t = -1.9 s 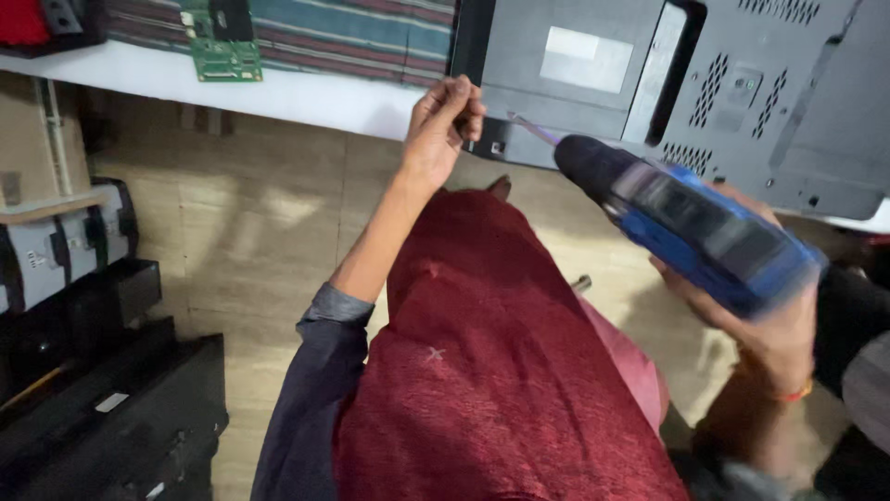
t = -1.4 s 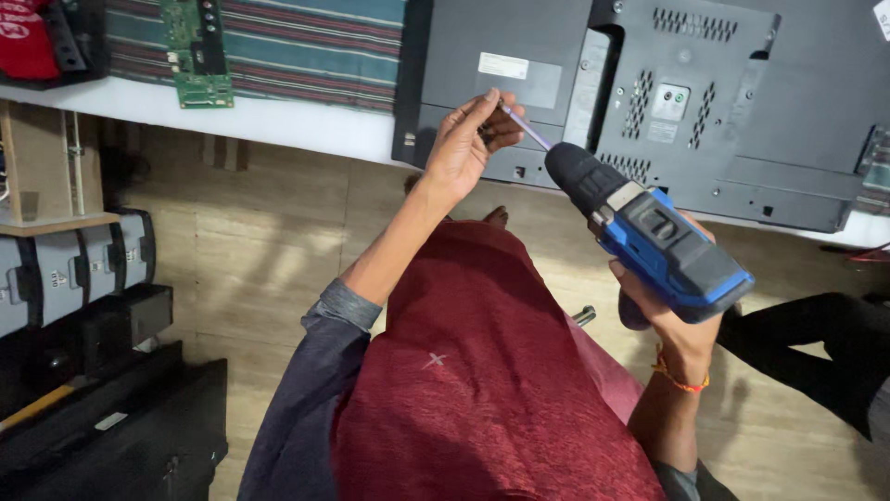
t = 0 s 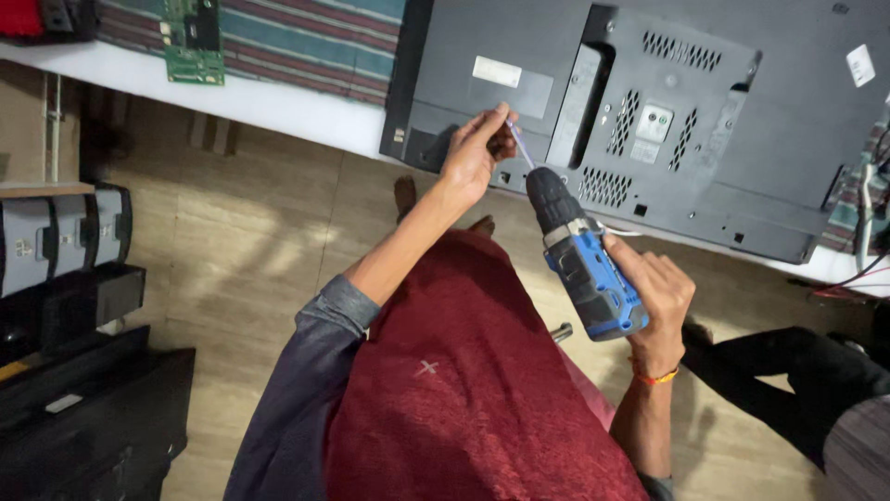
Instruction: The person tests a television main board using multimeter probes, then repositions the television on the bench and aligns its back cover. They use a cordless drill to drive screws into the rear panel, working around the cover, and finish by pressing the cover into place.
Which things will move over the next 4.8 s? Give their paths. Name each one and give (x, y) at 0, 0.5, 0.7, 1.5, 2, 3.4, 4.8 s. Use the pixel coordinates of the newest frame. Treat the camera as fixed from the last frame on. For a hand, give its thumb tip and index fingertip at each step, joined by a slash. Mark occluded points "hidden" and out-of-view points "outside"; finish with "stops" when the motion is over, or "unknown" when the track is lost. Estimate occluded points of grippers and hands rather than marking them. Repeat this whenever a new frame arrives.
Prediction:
blue and black cordless drill: (584, 264) (598, 240) (649, 232) (655, 237) (646, 188) (613, 296) (649, 371)
bunch of small dark screws: (496, 145) (498, 137) (487, 162) hidden hidden (472, 172) hidden
left hand: (500, 111)/(510, 119) (489, 99)/(505, 105) (483, 137)/(493, 127) (465, 201)/(471, 201) (479, 212)/(488, 210) (479, 139)/(496, 142) (463, 204)/(486, 199)
right hand: (604, 279)/(613, 237) (569, 259)/(614, 221) (615, 261)/(657, 221) (645, 285)/(655, 215) (640, 246)/(644, 174) (575, 320)/(628, 274) (611, 407)/(656, 347)

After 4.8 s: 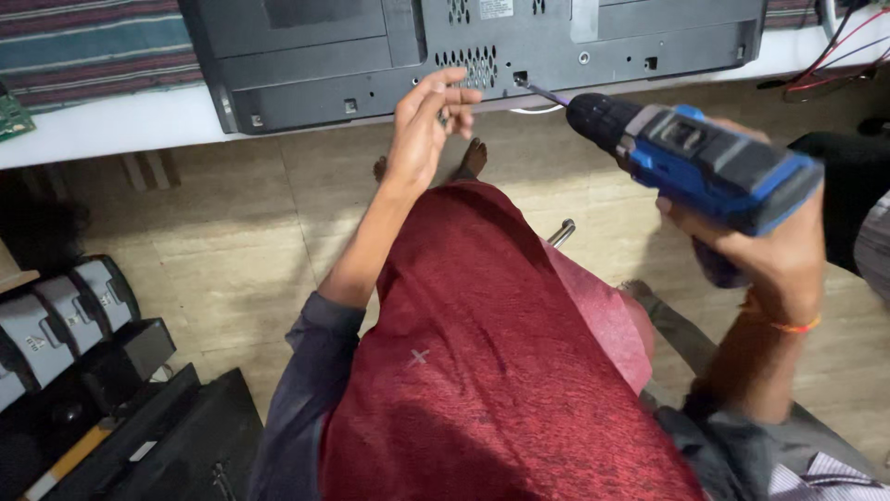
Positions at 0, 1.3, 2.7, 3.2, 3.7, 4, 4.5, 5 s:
blue and black cordless drill: (698, 163) (653, 40) (648, 79) outside outside outside (684, 53) (625, 127)
left hand: (440, 87)/(464, 74) (467, 69)/(475, 59) (426, 3)/(463, 4) (419, 56)/(437, 41) (447, 51)/(461, 44) (448, 32)/(460, 38) outside outside
right hand: (666, 219)/(699, 135) (674, 98)/(667, 11) (627, 126)/(662, 46) (652, 33)/outside outside outside (651, 122)/(707, 11) (593, 171)/(647, 102)

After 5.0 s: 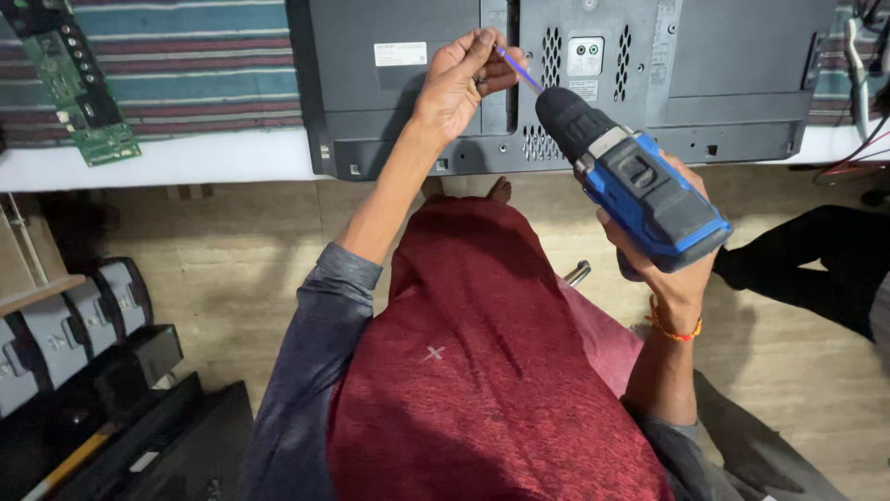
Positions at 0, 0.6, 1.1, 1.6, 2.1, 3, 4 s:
blue and black cordless drill: (637, 184) (704, 186) (770, 143) (769, 99) (753, 53) (703, 200) (768, 253)
bunch of small dark screws: (477, 81) (483, 85) (454, 114) (475, 129) (484, 125) (529, 94) hidden
left hand: (484, 36)/(500, 45) (487, 53)/(502, 41) (439, 65)/(472, 66) (470, 77)/(503, 79) (481, 84)/(497, 73) (539, 48)/(559, 57) (506, 83)/(524, 84)
right hand: (604, 221)/(658, 163) (658, 224)/(721, 176) (733, 190)/(766, 139) (756, 164)/(771, 62) (752, 117)/(783, 22) (664, 234)/(720, 182) (736, 286)/(777, 229)

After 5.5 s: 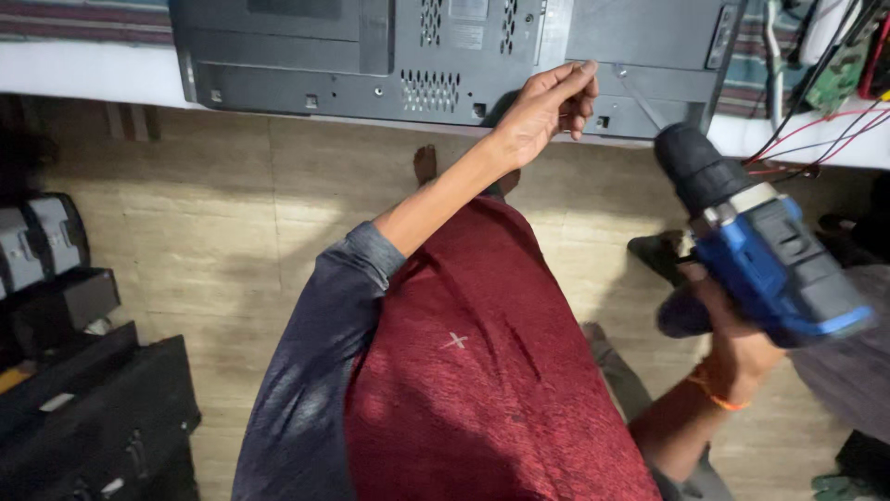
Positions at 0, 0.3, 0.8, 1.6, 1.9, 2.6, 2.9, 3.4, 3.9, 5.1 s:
blue and black cordless drill: (758, 250) (719, 238) (704, 242) (748, 275) (754, 270) (800, 162) (814, 134) (846, 128) (692, 95) (546, 116)
left hand: (589, 69)/(591, 97) (578, 61)/(600, 59) (568, 66)/(586, 74) (594, 81)/(620, 75) (480, 66)/(498, 63) (499, 132)/(509, 130) (586, 204)/(592, 205) (542, 112)/(553, 110) (488, 86)/(498, 114) unknown
right hand: (691, 268)/(746, 243) (661, 264)/(729, 232) (654, 263)/(722, 228) (685, 292)/(726, 276) (706, 297)/(757, 274) (782, 222)/(793, 163) (818, 218)/(840, 153) (798, 201)/(833, 128) (662, 149)/(700, 91) (525, 158)/(551, 105)

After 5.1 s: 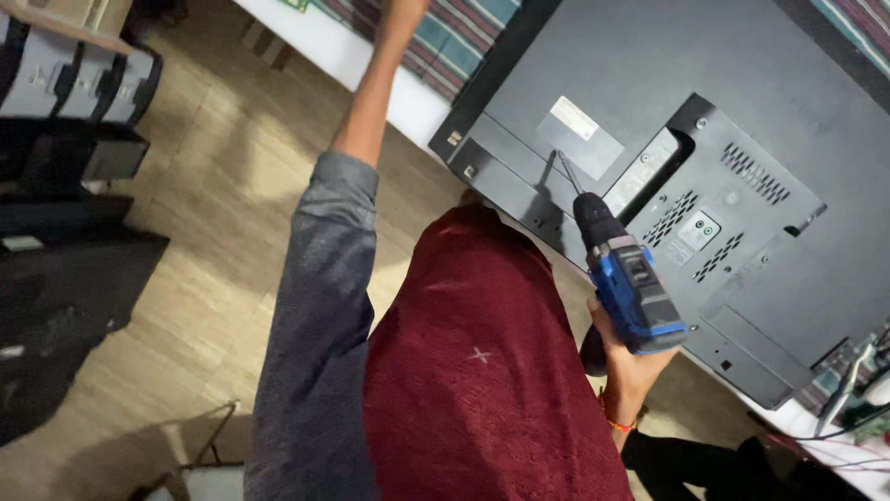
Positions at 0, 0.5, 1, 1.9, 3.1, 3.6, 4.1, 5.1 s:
blue and black cordless drill: (629, 285) (609, 288) (581, 291) (504, 284) (613, 332) (617, 324) (644, 326) (740, 209)
right hand: (593, 305)/(636, 278) (573, 308)/(611, 290) (549, 306)/(595, 282) (501, 309)/(537, 273) (570, 335)/(641, 327) (573, 330)/(646, 321) (596, 333)/(647, 321) (712, 262)/(767, 211)

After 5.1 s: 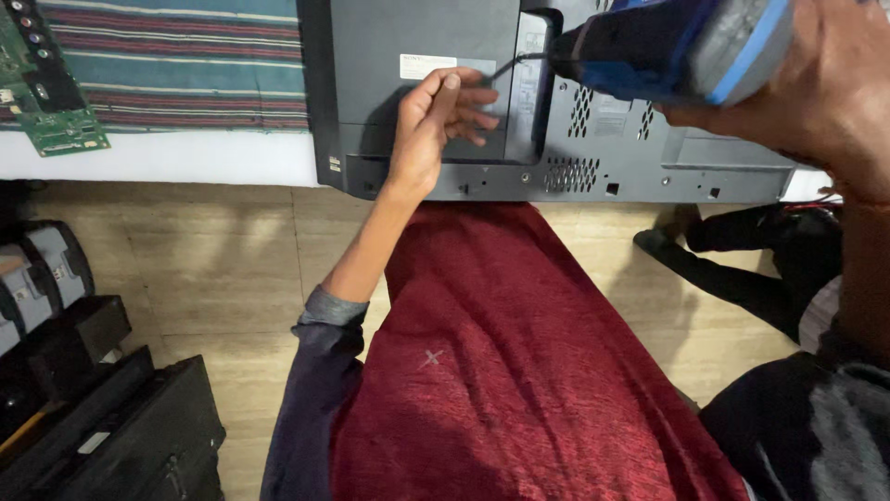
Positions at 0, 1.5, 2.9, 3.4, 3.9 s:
blue and black cordless drill: (674, 49) (761, 216) (790, 49) (861, 53) (730, 56)
left hand: (446, 80)/(474, 80) (641, 41)/(652, 48) (690, 174)/(700, 176) (678, 172)/(683, 181) (648, 211)/(639, 140)
right hand: (675, 118)/(702, 34) (728, 236)/(783, 191) (818, 91)/(833, 60) (844, 109)/outside (694, 126)/(739, 58)

